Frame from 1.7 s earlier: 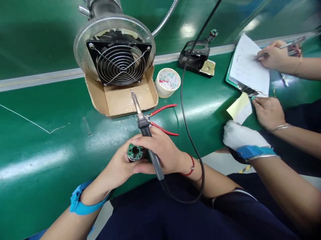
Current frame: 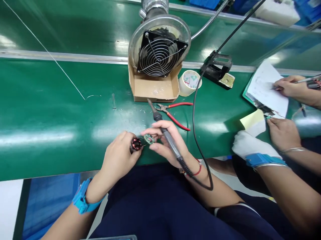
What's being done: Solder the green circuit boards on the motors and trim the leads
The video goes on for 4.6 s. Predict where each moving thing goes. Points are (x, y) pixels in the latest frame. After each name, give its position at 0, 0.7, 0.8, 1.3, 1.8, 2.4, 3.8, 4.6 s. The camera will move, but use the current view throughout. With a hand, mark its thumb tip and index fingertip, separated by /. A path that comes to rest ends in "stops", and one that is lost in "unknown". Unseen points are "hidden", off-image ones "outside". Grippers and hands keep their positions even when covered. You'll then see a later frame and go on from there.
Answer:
soldering iron: (168, 138) (138, 166) (138, 168) (132, 162) (177, 163) (169, 166) (196, 149) (206, 132)
motor with green circuit board: (140, 143) (132, 155) (133, 152) (132, 143) (135, 143) (135, 140) (132, 138) (132, 138)
left hand: (136, 146)/(135, 142) (129, 176)/(129, 174) (129, 177)/(129, 175) (132, 171)/(130, 172) (133, 172)/(131, 171) (135, 171)/(131, 173) (90, 151)/(89, 148) (121, 156)/(124, 152)
right hand: (147, 150)/(149, 131) (130, 181)/(120, 173) (131, 178)/(120, 173) (132, 170)/(123, 171) (166, 165)/(159, 156) (161, 166)/(155, 164) (192, 146)/(185, 141) (192, 129)/(190, 123)

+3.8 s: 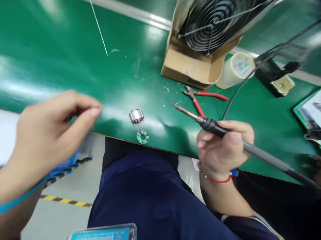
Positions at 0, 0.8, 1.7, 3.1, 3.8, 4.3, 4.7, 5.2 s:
soldering iron: (236, 141) (254, 126) (284, 136) (253, 115) (236, 111) stops
motor with green circuit board: (138, 121) (138, 121) (156, 110) (156, 108) stops
left hand: (101, 107)/(100, 105) (131, 127)/(135, 125) (174, 115)/(176, 116) (154, 96)/(154, 101) (157, 95)/(156, 101) stops
right hand: (230, 136)/(220, 128) (233, 117)/(232, 109) (256, 122)/(269, 109) (216, 111)/(217, 103) (205, 109)/(204, 102) (203, 111)/(205, 101) (202, 109)/(212, 95) (204, 111)/(210, 98)

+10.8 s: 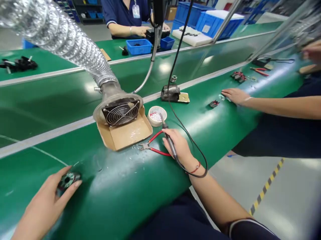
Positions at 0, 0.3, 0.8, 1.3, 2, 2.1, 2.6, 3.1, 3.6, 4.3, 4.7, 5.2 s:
soldering iron: (170, 141) (192, 156) (186, 176) (164, 175) (156, 173) (154, 173) (152, 181) (159, 171) (156, 168) (144, 158) (172, 165) (177, 164)
motor with green circuit board: (69, 180) (99, 182) (146, 185) (149, 196) (143, 195) (142, 195) (143, 195) (142, 193) (141, 189) (138, 162) stops
solder wire: (35, 148) (35, 148) (35, 148) (35, 148) (35, 148) (35, 148) (35, 148) (35, 148) (35, 148) (20, 139) (76, 165) (89, 164)
left hand: (77, 180)/(74, 169) (106, 185)/(101, 174) (153, 192)/(147, 177) (153, 203)/(149, 180) (146, 202)/(144, 182) (147, 201)/(143, 181) (147, 201)/(143, 180) (145, 202)/(142, 180) (145, 196)/(141, 178) (80, 142)/(79, 146) (126, 170)/(128, 171) (133, 170)/(135, 172)
right hand: (166, 137)/(161, 131) (176, 149)/(175, 139) (165, 178)/(163, 160) (149, 185)/(138, 167) (142, 185)/(130, 168) (141, 186)/(130, 168) (141, 186)/(129, 180) (145, 180)/(136, 162) (141, 181)/(135, 160) (143, 166)/(130, 156) (158, 163)/(150, 148) (160, 166)/(161, 162)

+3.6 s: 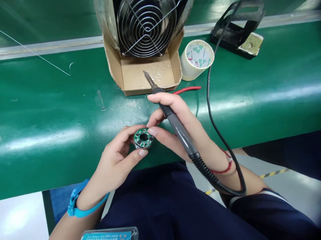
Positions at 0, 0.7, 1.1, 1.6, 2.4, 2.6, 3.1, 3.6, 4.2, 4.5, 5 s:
soldering iron: (174, 120) (155, 110) (203, 122) (203, 126) (202, 129) (202, 126) (202, 121) (205, 118) (241, 110) (208, 128) (201, 122)
motor with green circuit board: (143, 139) (146, 112) stops
solder wire: (35, 53) outside (52, 72) (82, 87) (81, 93) (81, 93) (81, 93) (81, 93) (81, 93) (81, 93) (91, 93)
left hand: (146, 147)/(146, 127) (76, 66)/(76, 73) (129, 115)/(132, 118) (138, 119)/(139, 122) (138, 117)/(142, 105) (139, 116)/(146, 103) (141, 116)/(148, 106) (140, 116)/(146, 106) (132, 113)/(133, 112) (135, 116)/(142, 108) (138, 115)/(147, 110)
right hand: (147, 130)/(145, 101) (150, 118)/(137, 101) (177, 116)/(174, 90) (175, 123)/(179, 119) (171, 128)/(175, 119) (171, 125)/(176, 118) (176, 119)/(179, 116) (186, 114)/(187, 114) (212, 101)/(216, 92) (181, 126)/(182, 120) (177, 120)/(178, 118)

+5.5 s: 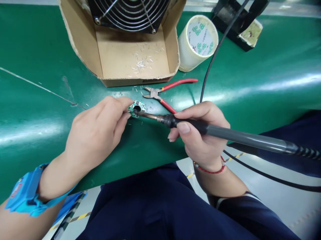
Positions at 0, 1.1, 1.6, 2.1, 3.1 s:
soldering iron: (211, 130) (218, 85) (231, 108) (188, 92) (194, 115)
motor with green circuit board: (137, 109) (137, 109) (137, 109) (137, 109) (134, 120)
red-handled cutters: (166, 93) (166, 93) (166, 93) (165, 95) (169, 123)
solder wire: (44, 88) outside outside outside outside
left hand: (123, 113)/(133, 107) (18, 71)/(9, 49) outside unknown
right hand: (174, 125)/(174, 120) (186, 91)/(182, 74) (200, 98)/(211, 83) (164, 118)/(171, 86) (180, 128)/(170, 114)

